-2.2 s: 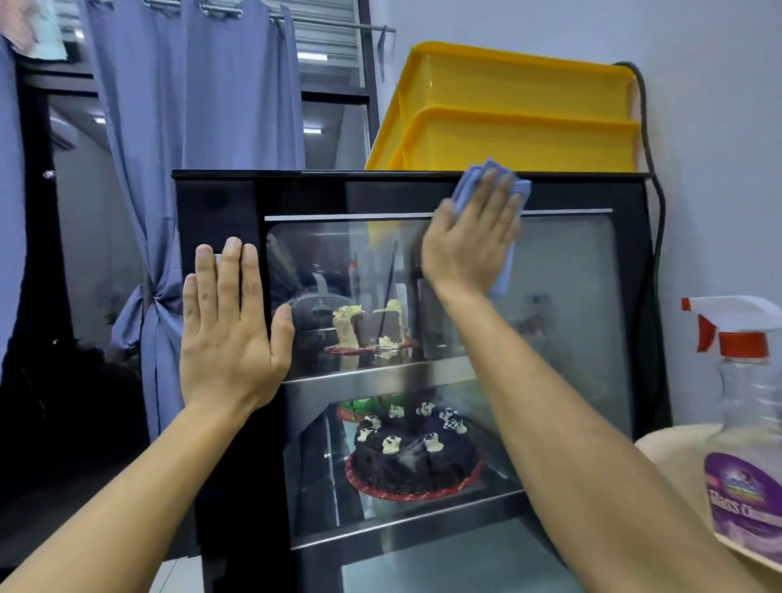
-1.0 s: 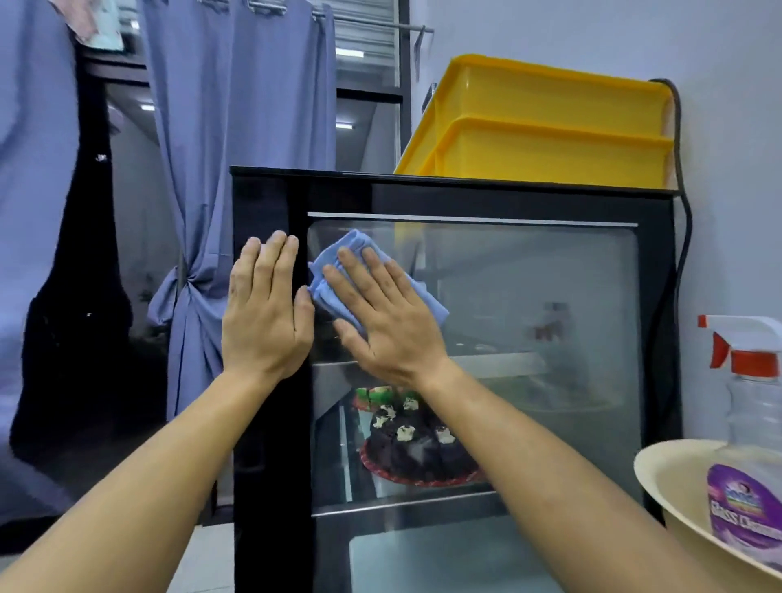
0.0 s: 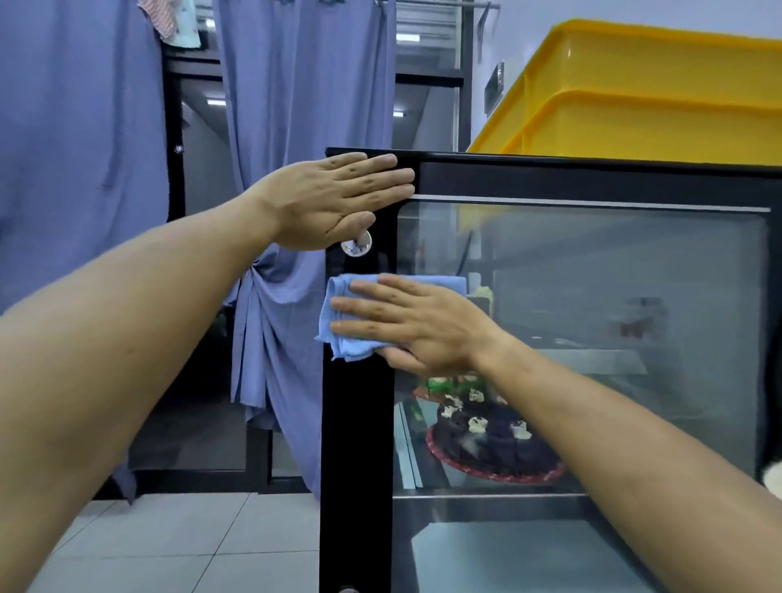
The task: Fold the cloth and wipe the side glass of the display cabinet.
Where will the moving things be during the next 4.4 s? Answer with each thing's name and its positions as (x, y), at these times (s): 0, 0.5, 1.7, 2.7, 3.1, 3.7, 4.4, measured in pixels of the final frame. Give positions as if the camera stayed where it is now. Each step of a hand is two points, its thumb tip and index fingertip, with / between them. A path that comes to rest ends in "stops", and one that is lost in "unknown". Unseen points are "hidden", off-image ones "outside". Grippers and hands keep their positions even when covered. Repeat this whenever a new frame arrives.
light blue cleaning cloth: (381, 312) (356, 295) (546, 258) (658, 274) (490, 272) (628, 241) (777, 331)
left hand: (374, 215)/(410, 181) (373, 217)/(409, 180) (389, 266)/(374, 210) (410, 293)/(406, 237) (409, 289)/(401, 236) stops
right hand: (381, 337)/(339, 309) (343, 327)/(315, 284) (529, 273)/(528, 229) (634, 277)/(663, 246) (475, 294)/(465, 253) (590, 242)/(626, 208) (760, 310)/outside

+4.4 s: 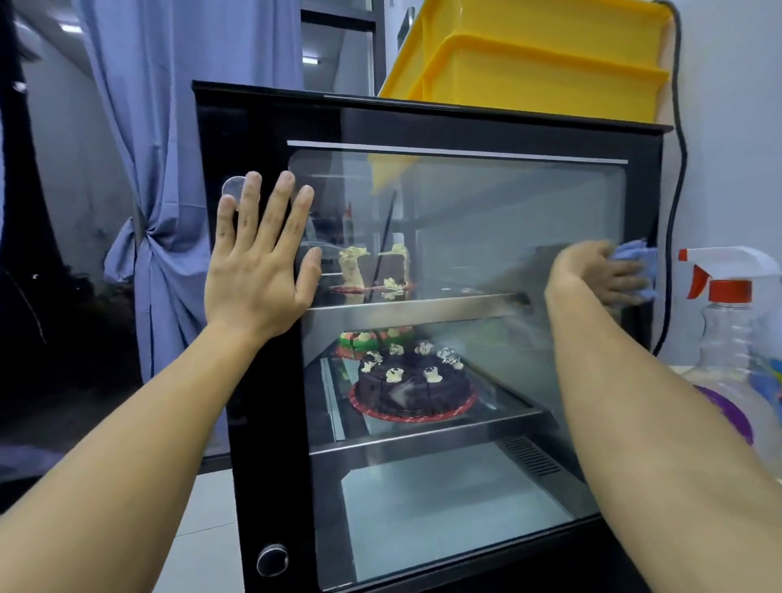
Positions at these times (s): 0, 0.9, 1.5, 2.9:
light blue cleaning cloth: (629, 269) (280, 369) (289, 268) (514, 263)
left hand: (308, 248)/(293, 187) (276, 198)/(296, 143) (285, 195)/(301, 141) (288, 270)/(254, 216)
right hand: (617, 251)/(648, 266) (268, 401)/(238, 361) (268, 285)/(254, 232) (491, 270)/(518, 241)

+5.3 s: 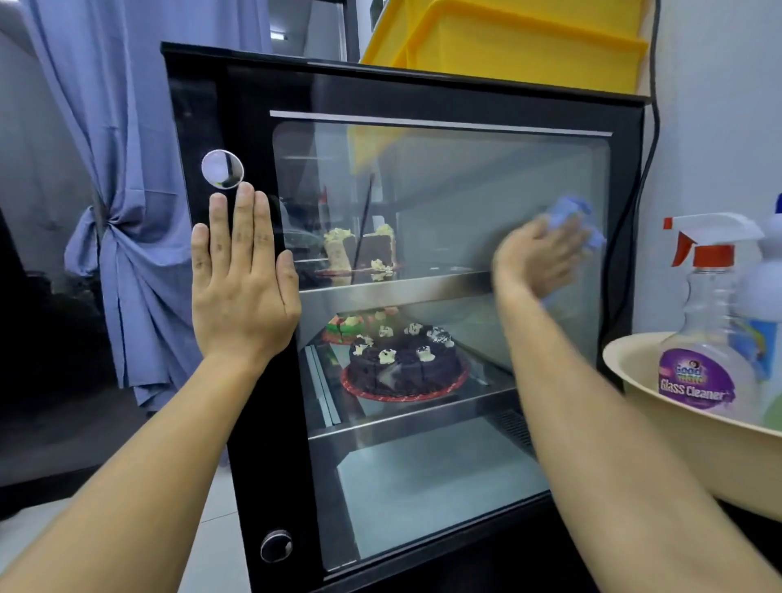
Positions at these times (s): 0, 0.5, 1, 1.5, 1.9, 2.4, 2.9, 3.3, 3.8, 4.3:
light blue cleaning cloth: (572, 232) (587, 276) (620, 273) (616, 258) (511, 246) (467, 242) (313, 288) (255, 446) (279, 492) (357, 281)
left hand: (276, 249)/(245, 191) (274, 253)/(244, 197) (276, 252)/(246, 196) (277, 255)/(247, 197) (279, 255)/(248, 198) (274, 235)/(252, 188) (273, 205)/(278, 143) (284, 213)/(282, 145) (291, 218)/(279, 145) (292, 217)/(278, 144)
right hand: (543, 224)/(576, 221) (566, 282)/(591, 265) (611, 273)/(638, 275) (603, 266)/(629, 253) (486, 244)/(521, 223) (437, 245)/(468, 214) (305, 323)/(287, 274) (265, 477)/(214, 456) (273, 529)/(242, 490) (333, 304)/(343, 253)

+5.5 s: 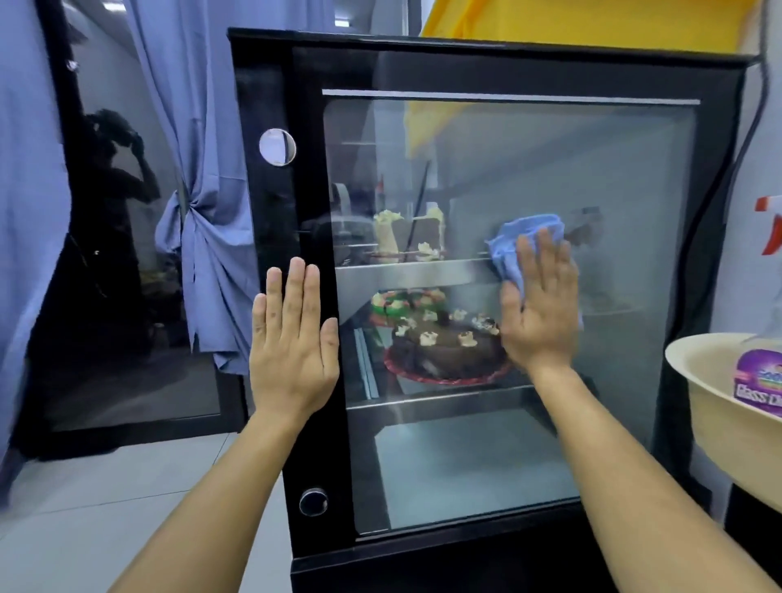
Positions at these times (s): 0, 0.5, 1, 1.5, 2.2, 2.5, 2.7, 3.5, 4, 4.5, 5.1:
light blue cleaning cloth: (532, 257) (476, 259) (433, 296) (549, 280) (579, 308) (487, 339) (662, 341) (451, 262) (330, 431) (348, 506) (388, 416)
left hand: (321, 318)/(300, 268) (321, 317)/(300, 268) (321, 319)/(299, 268) (322, 320)/(298, 269) (321, 316)/(298, 268) (318, 317)/(298, 268) (319, 318)/(298, 269) (315, 273)/(325, 223) (318, 265)/(334, 213) (323, 273)/(323, 215) (335, 345)/(316, 297)
right hand: (517, 281)/(534, 238) (466, 279)/(467, 236) (427, 322)/(417, 280) (519, 294)/(549, 254) (558, 309)/(593, 300) (478, 361)/(480, 321) (641, 358)/(660, 355) (423, 279)/(449, 240) (344, 447)/(304, 426) (354, 539)/(324, 509) (356, 440)/(365, 396)

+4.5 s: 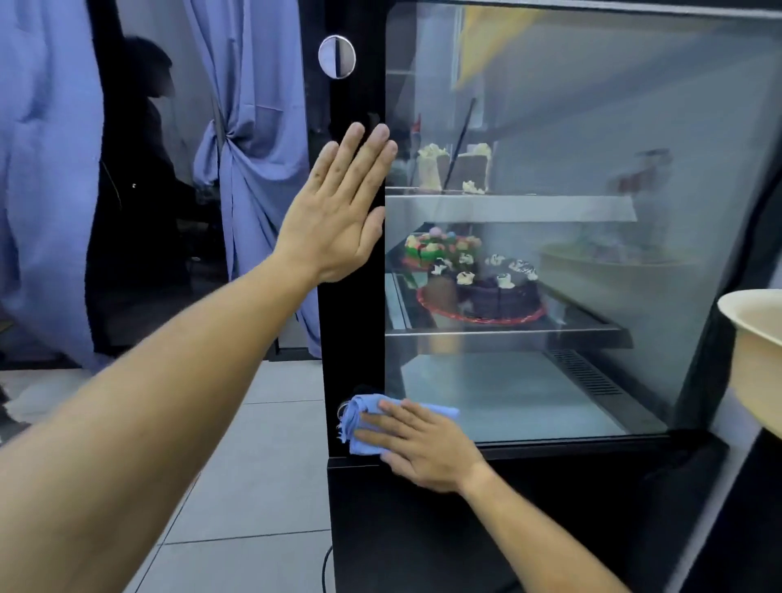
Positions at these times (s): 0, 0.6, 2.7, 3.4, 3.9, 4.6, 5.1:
light blue cleaning cloth: (381, 423) (426, 346) (505, 326) (431, 351) (355, 392) (348, 424) (404, 442)
left hand: (375, 202)/(380, 139) (380, 275)/(366, 227) (382, 278)/(364, 230) (384, 295)/(404, 249) (382, 217)/(420, 180) (386, 226)/(414, 182) (388, 227)/(413, 182)
right hand: (385, 451)/(361, 423) (394, 366)/(405, 326) (482, 336)/(520, 311) (400, 366)/(418, 329) (344, 413)/(330, 378) (340, 470)/(321, 429) (401, 480)/(378, 443)

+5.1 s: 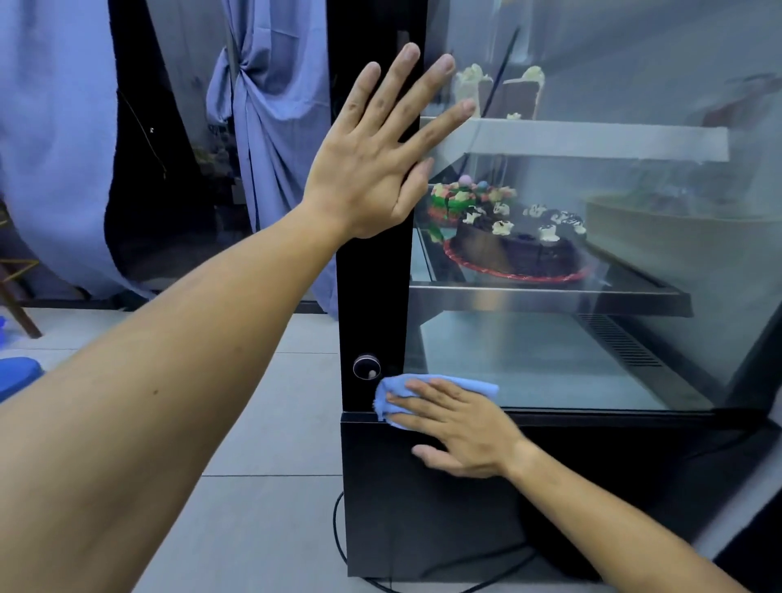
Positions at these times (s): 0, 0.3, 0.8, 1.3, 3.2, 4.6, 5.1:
light blue cleaning cloth: (422, 397) (389, 377) (397, 359) (511, 325) (656, 392) outside hidden
left hand: (421, 149)/(456, 89) (418, 150)/(455, 90) (408, 202)/(420, 143) (400, 227)/(388, 167) stops
right hand: (417, 436)/(394, 397) (393, 402)/(363, 377) (391, 389)/(363, 362) (475, 323)/(510, 294) (623, 361)/(663, 397) (759, 212)/outside unknown

